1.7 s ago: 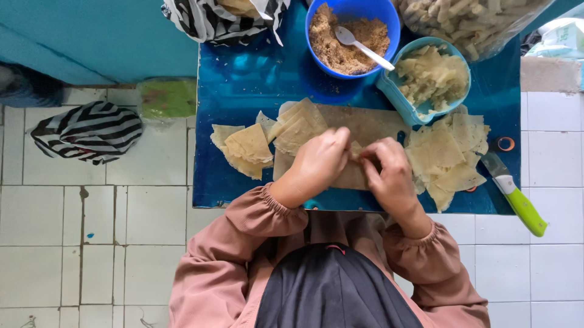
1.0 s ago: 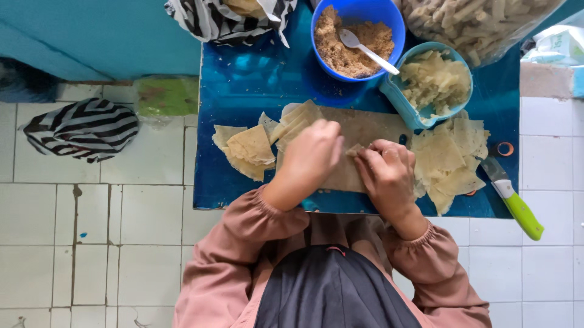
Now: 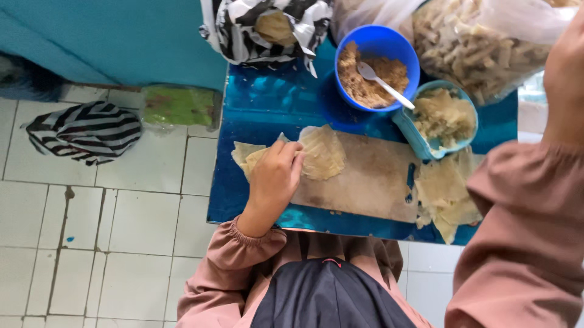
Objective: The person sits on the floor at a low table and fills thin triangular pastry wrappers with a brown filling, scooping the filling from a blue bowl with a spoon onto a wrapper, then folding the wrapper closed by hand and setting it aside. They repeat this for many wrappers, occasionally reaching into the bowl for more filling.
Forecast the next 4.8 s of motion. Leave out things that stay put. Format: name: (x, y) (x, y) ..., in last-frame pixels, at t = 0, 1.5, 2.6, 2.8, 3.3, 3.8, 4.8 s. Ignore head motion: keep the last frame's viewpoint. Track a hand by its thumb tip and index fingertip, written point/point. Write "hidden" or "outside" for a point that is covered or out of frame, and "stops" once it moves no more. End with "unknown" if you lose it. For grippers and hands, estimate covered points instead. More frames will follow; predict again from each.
white plastic spoon: (383, 84) (379, 72) (375, 205) (373, 205) (375, 204) (374, 203) (376, 91)
triangular pastry wrapper: (322, 153) (367, 188) (347, 191) (348, 192) (348, 192) (349, 192) (350, 187)
left hand: (303, 155)/(300, 149) (352, 190)/(351, 184) (329, 192)/(333, 179) (331, 192)/(335, 179) (335, 194)/(337, 175) (336, 194)/(338, 174) (342, 194)/(338, 184)

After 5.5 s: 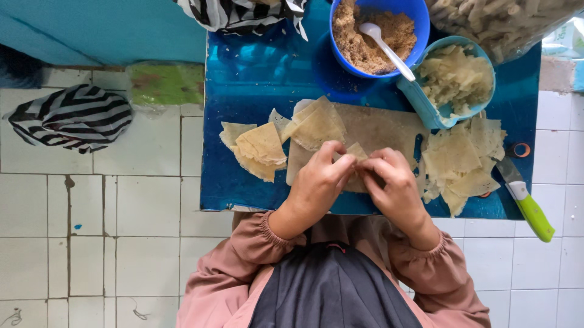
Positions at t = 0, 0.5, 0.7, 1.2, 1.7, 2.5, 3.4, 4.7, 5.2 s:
left hand: (349, 170)/(351, 159) (349, 172)/(346, 166) (346, 166)/(347, 154) (346, 174)/(346, 168) (343, 170)/(346, 165) (345, 162)/(340, 157) (345, 156)/(351, 146) (299, 128)/(297, 108) (300, 113)/(297, 113)
right hand: (363, 174)/(360, 165) (359, 167)/(366, 166) (360, 167)/(365, 162) (359, 174)/(361, 164) (361, 172)/(359, 167) (361, 163)/(366, 160) (355, 165)/(359, 154) outside (342, 157)/(334, 145)

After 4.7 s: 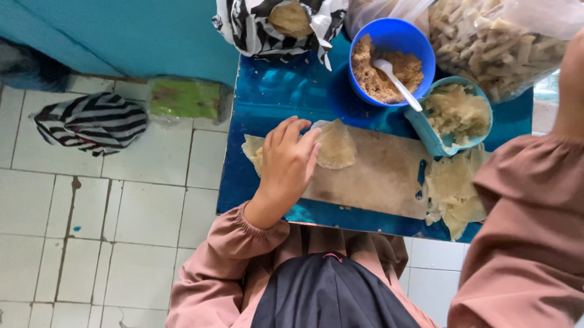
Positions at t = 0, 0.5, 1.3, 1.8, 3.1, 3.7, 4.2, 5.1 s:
white plastic spoon: (396, 82) (396, 82) (393, 82) (394, 58) (384, 188) (415, 129) (383, 83) (383, 83)
triangular pastry wrapper: (335, 146) (333, 147) (367, 172) (368, 173) (355, 181) (361, 183) (361, 180) (355, 175)
left hand: (317, 147)/(317, 129) (316, 134)/(314, 133) (347, 171)/(348, 164) (353, 175)/(348, 172) (340, 187)/(337, 180) (350, 188)/(349, 184) (352, 185)/(346, 182) (344, 194)/(350, 186)
right hand: (532, 42)/(531, 38) (353, 177)/(346, 165) (398, 94)/(405, 80) (400, 47)/(401, 52) (421, 198)/(407, 189) (424, 174)/(425, 162) (377, 166)/(388, 165) (369, 204)/(361, 188)

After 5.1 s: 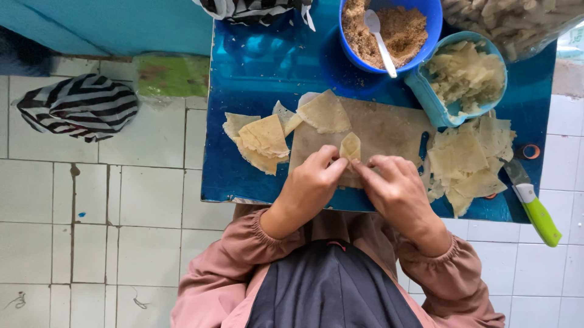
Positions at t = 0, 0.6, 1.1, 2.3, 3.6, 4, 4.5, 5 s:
white plastic spoon: (381, 44) (381, 44) (381, 44) (381, 44) (381, 44) (381, 44) (381, 44) (396, 31)
triangular pastry wrapper: (325, 112) (325, 112) (325, 112) (325, 112) (325, 112) (325, 109) (350, 137) (352, 142)
left hand: (339, 171)/(345, 162) (347, 158)/(343, 155) (345, 158)/(338, 154) (348, 157)/(353, 140) (304, 119)/(300, 96) (304, 96)/(308, 93) (339, 141)/(327, 135) (337, 144)/(334, 131)
right hand: (367, 180)/(357, 164) (360, 163)/(361, 157) (360, 159)/(360, 154) (356, 159)/(358, 147) (519, 20)/(528, 3) (349, 140)/(341, 124) (370, 164)/(360, 145) (411, 43)/(409, 35)

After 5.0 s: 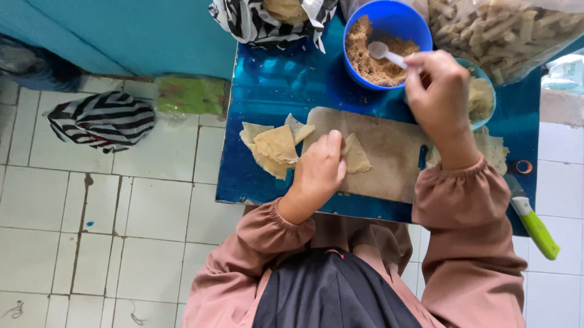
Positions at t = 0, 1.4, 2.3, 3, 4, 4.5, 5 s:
white plastic spoon: (394, 57) (397, 60) (397, 60) (408, 44) (357, 187) (412, 72) (384, 65)
triangular pastry wrapper: (355, 155) (363, 173) (365, 172) (350, 173) stops
left hand: (341, 157)/(339, 144) (349, 166)/(342, 165) (354, 164)/(346, 162) (338, 170)/(330, 168) (334, 173)/(333, 167) (344, 178)/(342, 176) (341, 177)/(344, 173)
right hand: (408, 68)/(406, 61) (384, 168)/(369, 147) (430, 116)/(449, 100) (446, 38)/(428, 41) (378, 225)/(375, 214) (409, 124)/(418, 101) (365, 195)/(370, 180)

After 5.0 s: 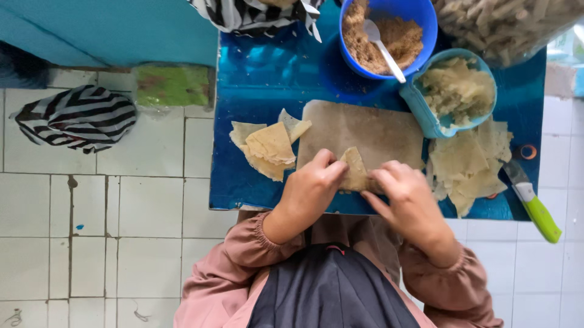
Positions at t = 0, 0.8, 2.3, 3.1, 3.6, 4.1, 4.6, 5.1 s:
triangular pastry wrapper: (354, 170) (352, 162) (351, 165) (350, 168) (354, 135) hidden hidden hidden
small white lump of paste: hidden hidden hidden hidden hidden hidden (450, 165) (390, 173)
left hand: (341, 174)/(344, 169) (343, 175)/(347, 166) (344, 167)/(337, 162) (340, 177)/(346, 148) (336, 170)/(324, 133) (337, 171)/(328, 140) (379, 179)/(386, 160) (377, 166)/(381, 148)
right hand: (367, 191)/(372, 175) (353, 177)/(355, 167) (355, 179)/(354, 172) (358, 180)/(358, 160) (359, 141)/(362, 131) outside (465, 166)/(462, 163) (403, 177)/(400, 169)

